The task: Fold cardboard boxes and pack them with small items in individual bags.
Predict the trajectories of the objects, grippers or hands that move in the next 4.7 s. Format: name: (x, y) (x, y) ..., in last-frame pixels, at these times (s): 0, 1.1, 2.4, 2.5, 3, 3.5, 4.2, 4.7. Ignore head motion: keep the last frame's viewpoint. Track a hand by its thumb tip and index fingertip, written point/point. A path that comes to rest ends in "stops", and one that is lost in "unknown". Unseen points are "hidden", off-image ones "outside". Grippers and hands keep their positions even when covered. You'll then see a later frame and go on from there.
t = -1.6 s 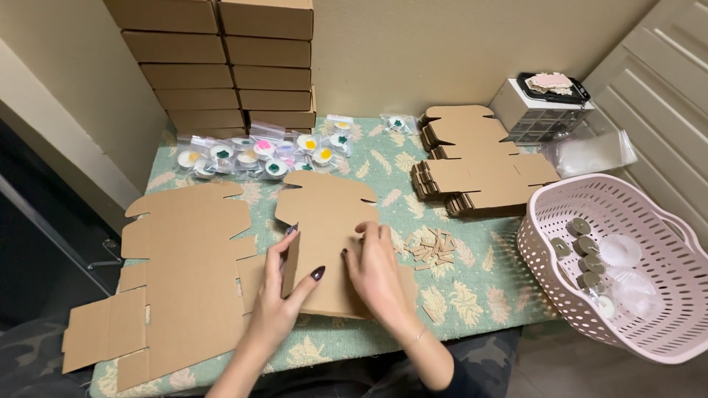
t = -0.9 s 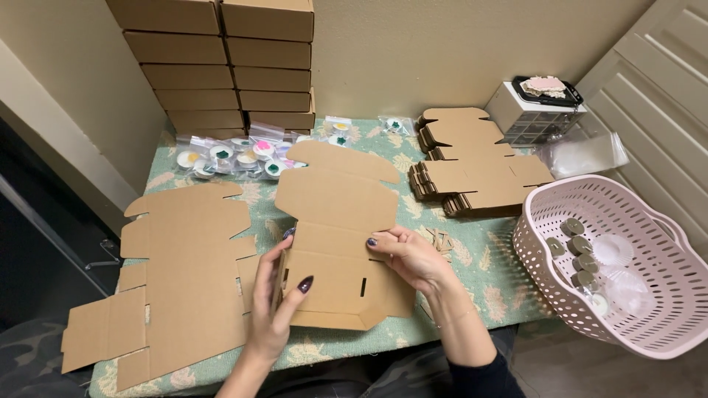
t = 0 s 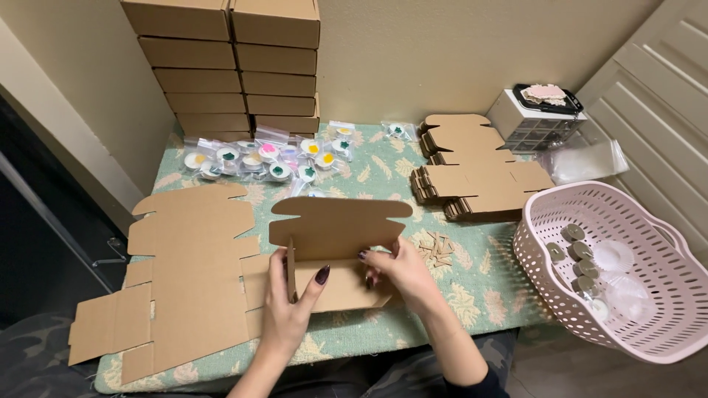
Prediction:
brown cardboard mailer box: (337, 260) (324, 256) (325, 259) (322, 257) (325, 260) (317, 256) (306, 245) (303, 239)
left hand: (321, 274)/(298, 249) (329, 312)/(271, 241) (325, 322)/(279, 254) (327, 321)/(278, 252) (327, 318)/(282, 259) (329, 317)/(287, 263) (316, 303)/(263, 254) (292, 282)/(265, 253)
right hand: (364, 255)/(366, 244) (361, 303)/(360, 250) (373, 249)/(368, 245) (371, 248)/(363, 245) (351, 261)/(360, 236) (361, 256)/(363, 228) (304, 277)/(326, 243) (297, 278)/(299, 259)

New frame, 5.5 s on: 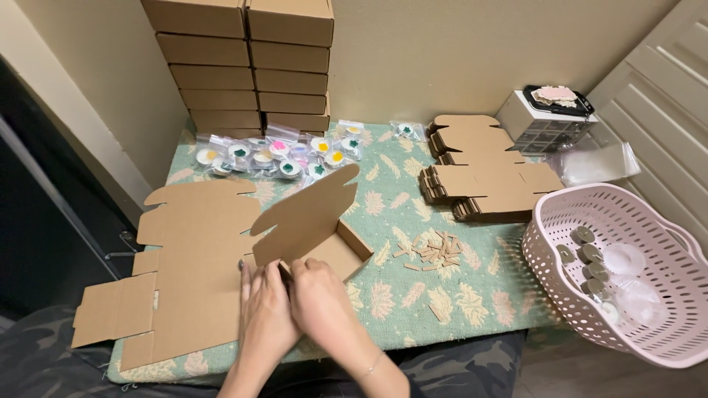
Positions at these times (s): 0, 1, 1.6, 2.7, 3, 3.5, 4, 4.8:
brown cardboard mailer box: (314, 234) (319, 220) (339, 223) (194, 209) (202, 179) (179, 204) stops
brown cardboard mailer box: (194, 269) (194, 269) (194, 269) outside (54, 270) (359, 223) (349, 218) (343, 209)
left hand: (300, 297)/(280, 260) (312, 280)/(280, 221) (285, 237)/(252, 201) (45, 313)/(41, 315) (32, 319)/(27, 320) (250, 238)/(253, 213) (293, 265)/(288, 225) (296, 267)/(301, 256)
right hand: (299, 284)/(299, 276) (477, 244)/(471, 235) (361, 272)/(366, 242) (237, 259)/(230, 246) (254, 252)/(249, 237) (430, 260)/(418, 252) (403, 256)/(410, 230) (406, 253)/(411, 231)

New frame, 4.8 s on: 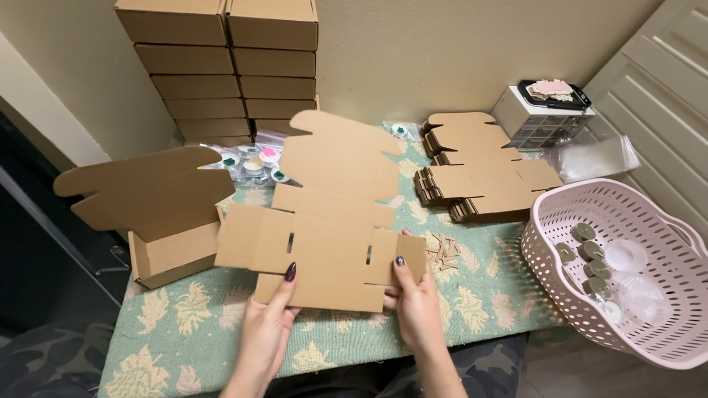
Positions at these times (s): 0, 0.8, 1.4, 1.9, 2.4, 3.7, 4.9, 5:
brown cardboard mailer box: (334, 219) (326, 246) (320, 251) (322, 249) (319, 245) (319, 245) stops
left hand: (289, 280)/(295, 267) (284, 288)/(283, 278) (285, 309)/(290, 309) (289, 296)/(288, 304) (279, 288)/(278, 285) (277, 288)/(284, 294) (282, 278)/(287, 294) (286, 285)/(282, 296)
right hand: (403, 260)/(408, 236) (345, 322)/(365, 274) (354, 326)/(340, 311) (351, 322)/(349, 301) (358, 321)/(361, 274) (269, 230)/(269, 217) (364, 327)/(357, 239) (366, 320)/(357, 239)

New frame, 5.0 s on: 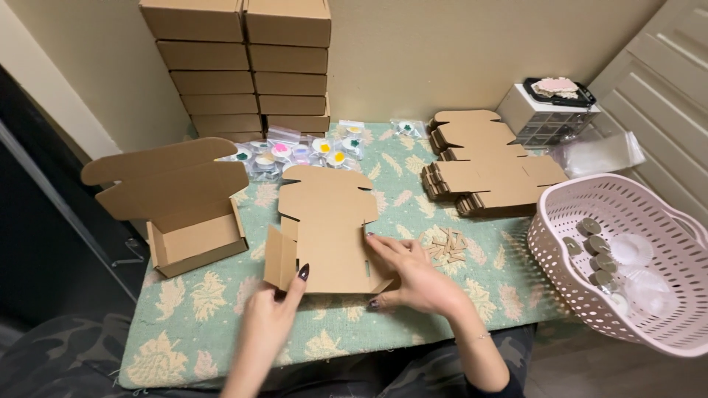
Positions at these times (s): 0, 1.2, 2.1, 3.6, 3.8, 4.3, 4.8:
brown cardboard mailer box: (329, 234) (344, 255) (366, 231) stops
bagged tealight with blue flower: hidden hidden (265, 195) (180, 233) stops
bagged tealight with green flower: (293, 171) (293, 171) hidden (209, 227) stops
bagged tealight with yellow flower: (322, 146) (322, 146) (322, 146) (322, 146) (322, 146) (327, 143) (222, 233)
left hand: (300, 277)/(295, 288) (291, 285)/(292, 301) (155, 245)/(139, 225) (178, 264)/(162, 235) (200, 260)/(192, 249) (160, 243)/(114, 239) (150, 228)/(163, 234)
right hand: (376, 311)/(368, 234) (389, 229)/(391, 232) (279, 179)/(277, 180) (226, 247)/(219, 219) (228, 259)/(225, 237) (320, 155)/(327, 131) (228, 253)/(222, 221)

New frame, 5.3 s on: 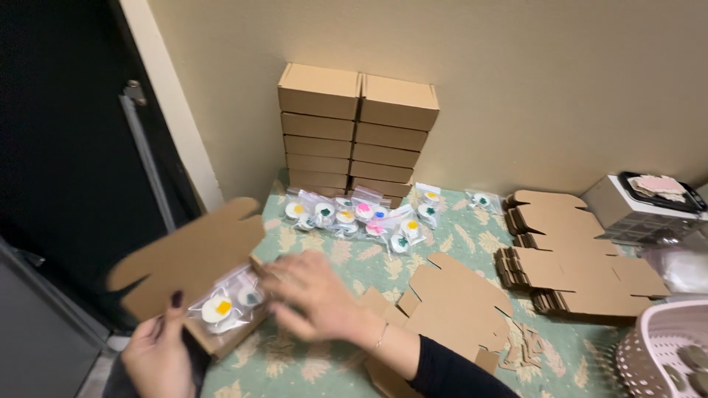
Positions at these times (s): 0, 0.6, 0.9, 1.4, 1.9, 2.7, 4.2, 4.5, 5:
brown cardboard mailer box: (205, 285) (194, 267) (247, 223) (285, 211) (277, 57) (317, 80) stops
brown cardboard mailer box: (448, 318) (448, 318) (448, 318) (448, 318) (448, 318) (448, 318) (346, 272) (345, 276) (352, 280)
pile of bagged flower tealights: (354, 218) (362, 215) (390, 216) (406, 220) (400, 216) (401, 220) (425, 222) stops
left hand: (173, 300)/(175, 297) (160, 285)/(156, 283) (217, 249)/(217, 260) (258, 199)/(263, 209) (239, 54)/(238, 64) (339, 100)/(292, 67) (279, 301)/(274, 291) (267, 305)/(266, 290) (278, 304)/(284, 297)
right hand: (275, 304)/(266, 280) (287, 230)/(282, 212) (335, 222)/(331, 210) (349, 223)/(355, 213) (348, 220)/(354, 210) (342, 234)/(354, 213) (501, 363)/(506, 341) (541, 368)/(576, 359) (496, 359)/(546, 351)

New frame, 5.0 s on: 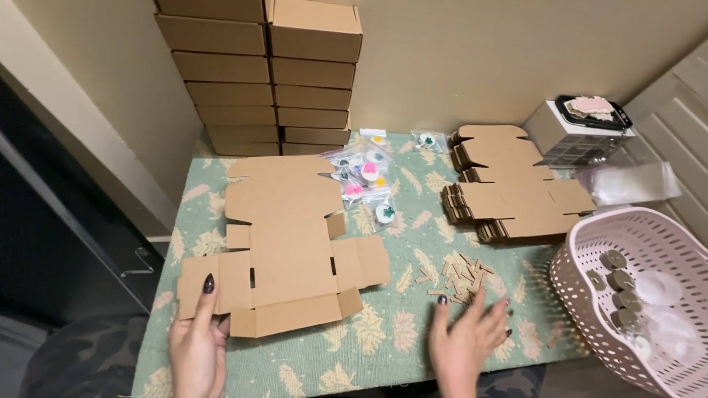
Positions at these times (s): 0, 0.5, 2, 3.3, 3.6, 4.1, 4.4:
brown cardboard mailer box: (288, 249) (302, 261) (319, 281) (320, 281) (319, 284) (317, 297) (323, 298)
left hand: (207, 286)/(217, 276) (238, 296)/(239, 285) (273, 302)/(271, 259) (308, 264)/(292, 245) (249, 261)/(268, 252) (298, 284)/(283, 265) (292, 280)/(288, 267)
right hand: (447, 302)/(491, 287) (372, 275)/(371, 271) (364, 292)/(361, 280) (371, 274)/(367, 263) (372, 271)/(364, 267) (360, 281)/(365, 251) (332, 377)/(332, 343)

